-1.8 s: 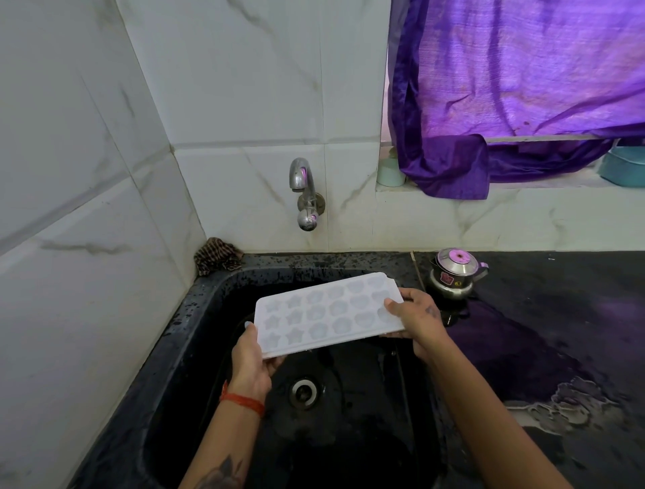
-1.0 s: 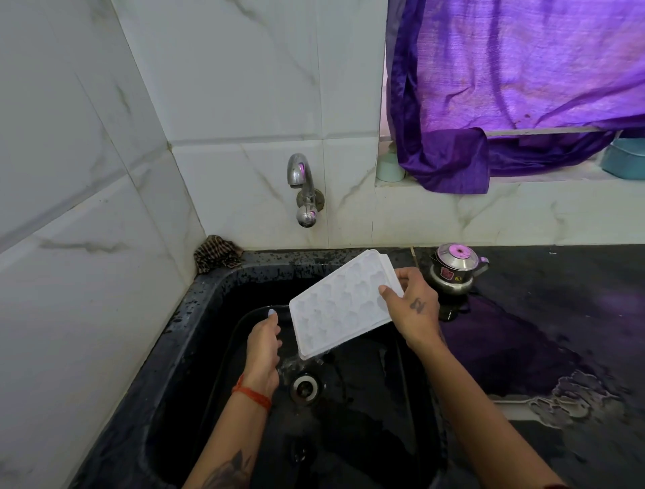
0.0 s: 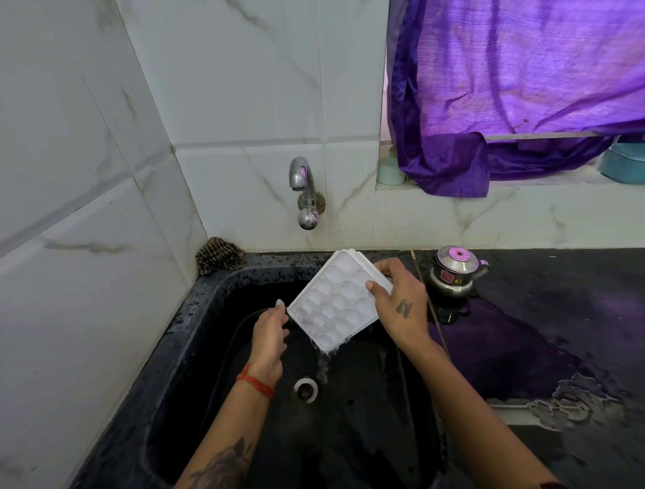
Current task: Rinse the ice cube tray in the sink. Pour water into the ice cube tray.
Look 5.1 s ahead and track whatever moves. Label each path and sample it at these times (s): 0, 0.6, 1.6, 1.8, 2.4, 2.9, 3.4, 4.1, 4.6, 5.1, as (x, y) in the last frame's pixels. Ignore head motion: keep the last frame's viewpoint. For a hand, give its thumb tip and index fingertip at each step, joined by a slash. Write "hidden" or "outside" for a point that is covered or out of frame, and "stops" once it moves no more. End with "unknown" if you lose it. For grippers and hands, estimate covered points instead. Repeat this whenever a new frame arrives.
white ice cube tray: (338, 299) (329, 290) (323, 285) (323, 285) (319, 287) (310, 294) (309, 300) (393, 315) (489, 348) (535, 383)
left hand: (282, 302)/(283, 306) (283, 296)/(287, 299) (280, 294)/(284, 296) (279, 293)/(284, 296) (277, 296)/(280, 299) (273, 302)/(278, 307) (276, 314)/(268, 318) (329, 314)/(337, 326) (419, 333)/(416, 345) (462, 373)/(455, 371)
right hand: (370, 280)/(372, 269) (358, 278)/(357, 269) (352, 282)/(342, 271) (351, 283)/(341, 271) (345, 286)/(336, 272) (339, 289)/(331, 276) (340, 286)/(346, 277) (450, 295)/(456, 293) (566, 340)/(568, 345) (620, 384)/(618, 387)

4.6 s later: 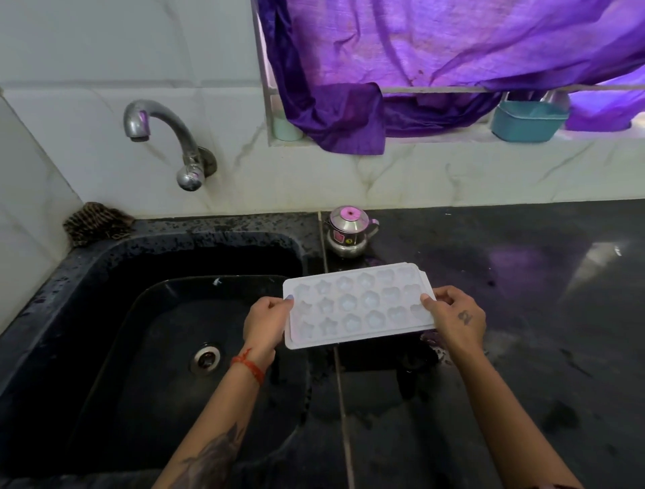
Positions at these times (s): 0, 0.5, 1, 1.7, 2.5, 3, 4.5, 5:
white ice cube tray: (359, 305) (400, 333) (403, 340) stops
small lidded steel pot: (349, 231) (349, 231) (349, 231) (349, 231) (353, 237) (371, 269) (414, 301) (405, 299)
left hand: (293, 295)/(293, 307) (336, 330)/(330, 329) (335, 322)/(323, 317) (356, 250)/(322, 230) (359, 252)/(339, 234) (369, 273)/(354, 261) (398, 298)/(398, 303) (378, 296)/(393, 296)
right hand: (426, 292)/(428, 297) (469, 328)/(468, 330) (472, 326)/(474, 324) (368, 233)/(385, 219) (363, 218)/(374, 246) (388, 251)/(393, 274) (421, 270)/(435, 290) (405, 264)/(422, 284)

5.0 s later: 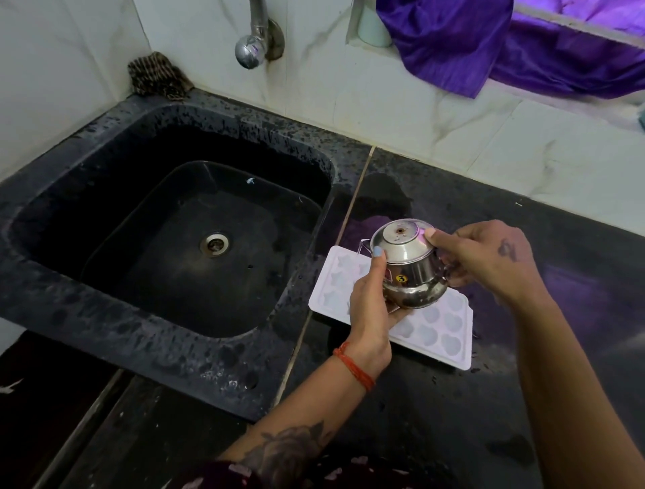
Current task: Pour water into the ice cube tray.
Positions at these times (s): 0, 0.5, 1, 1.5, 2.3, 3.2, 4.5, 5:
small lidded steel pot: (409, 263) (402, 260) (417, 261) (430, 274) (435, 273) (460, 289) (482, 296) (493, 301)
left hand: (381, 247)/(399, 256) (378, 243)/(395, 253) (399, 247)/(399, 257) (401, 257)/(413, 267) (415, 260)/(416, 265) (427, 271)/(438, 284) (448, 278)/(456, 283) (466, 278)/(466, 286)
right hand: (427, 226)/(436, 256) (421, 225)/(430, 256) (442, 234)/(445, 260) (452, 238)/(462, 273) (462, 244)/(465, 275) (483, 248)/(492, 286) (509, 257)/(514, 293) (516, 263)/(524, 299)

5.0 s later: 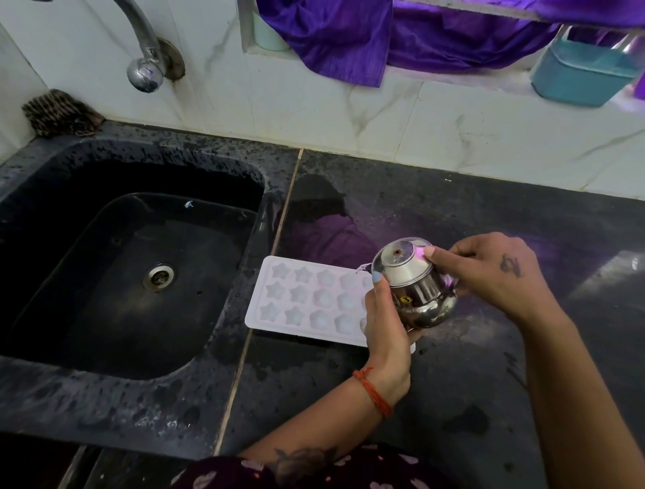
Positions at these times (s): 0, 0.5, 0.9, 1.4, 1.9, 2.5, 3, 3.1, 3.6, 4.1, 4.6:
small lidded steel pot: (414, 282) (421, 278) (432, 284) (440, 285) (443, 281) (461, 290) (468, 299) (469, 299) (469, 297) (436, 287) (353, 285)
left hand: (382, 265)/(396, 271) (395, 265)/(405, 267) (402, 270)/(412, 272) (406, 270)/(416, 269) (419, 263)/(429, 269) (431, 275)/(439, 275) (427, 281)/(446, 284) (428, 281)/(447, 284) (438, 278)/(450, 281) (416, 276)/(413, 272) (325, 278)/(341, 276)
right hand: (424, 241)/(441, 274) (445, 250)/(447, 273) (450, 245)/(458, 277) (453, 242)/(467, 277) (462, 248)/(469, 277) (481, 250)/(491, 283) (481, 257)/(497, 293) (480, 258)/(496, 292) (487, 261)/(496, 289) (458, 257)/(463, 280) (366, 247)/(380, 277)

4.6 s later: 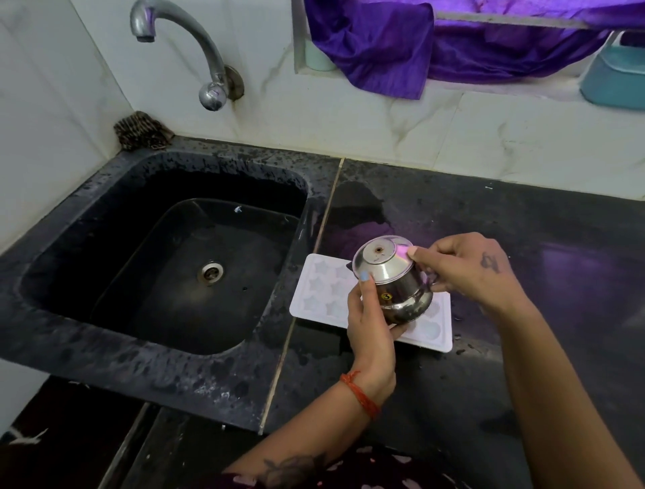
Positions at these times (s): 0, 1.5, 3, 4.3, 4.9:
small lidded steel pot: (392, 278) (375, 277) (410, 295) (427, 291) (445, 300)
left hand: (366, 270)/(380, 271) (349, 269)/(362, 268) (380, 277)/(397, 282) (407, 280)/(412, 276) (406, 286)/(430, 292)
right hand: (406, 242)/(418, 271) (386, 240)/(398, 266) (424, 257)/(436, 285) (450, 265)/(460, 288) (450, 258)/(469, 287)

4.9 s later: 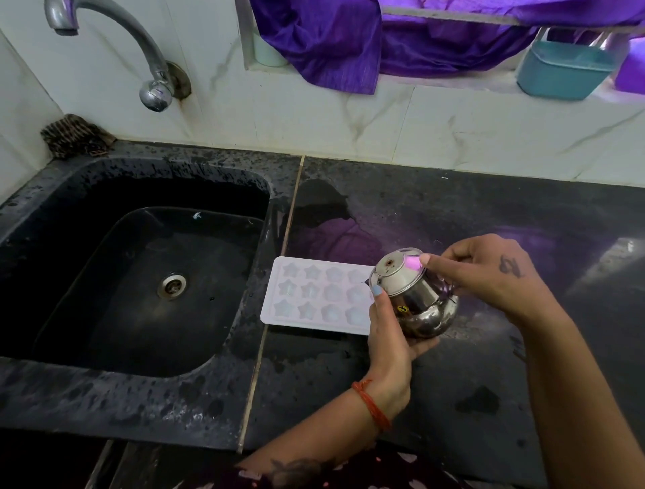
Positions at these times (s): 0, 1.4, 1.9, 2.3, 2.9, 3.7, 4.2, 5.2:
small lidded steel pot: (413, 291) (439, 295) (443, 293) (452, 294) (476, 302) (482, 303) (451, 297) (337, 295)
left hand: (375, 281)/(399, 284) (405, 284)/(418, 283) (402, 282)/(420, 282) (419, 282)/(430, 279) (439, 287)/(452, 287) (449, 286)/(460, 284) (422, 288)/(427, 280) (298, 298)/(319, 287)
right hand: (415, 251)/(434, 277) (451, 255)/(460, 279) (452, 252)/(463, 277) (469, 259)/(476, 281) (491, 262)/(496, 285) (499, 266)/(505, 288) (474, 265)/(478, 283) (325, 261)/(345, 272)

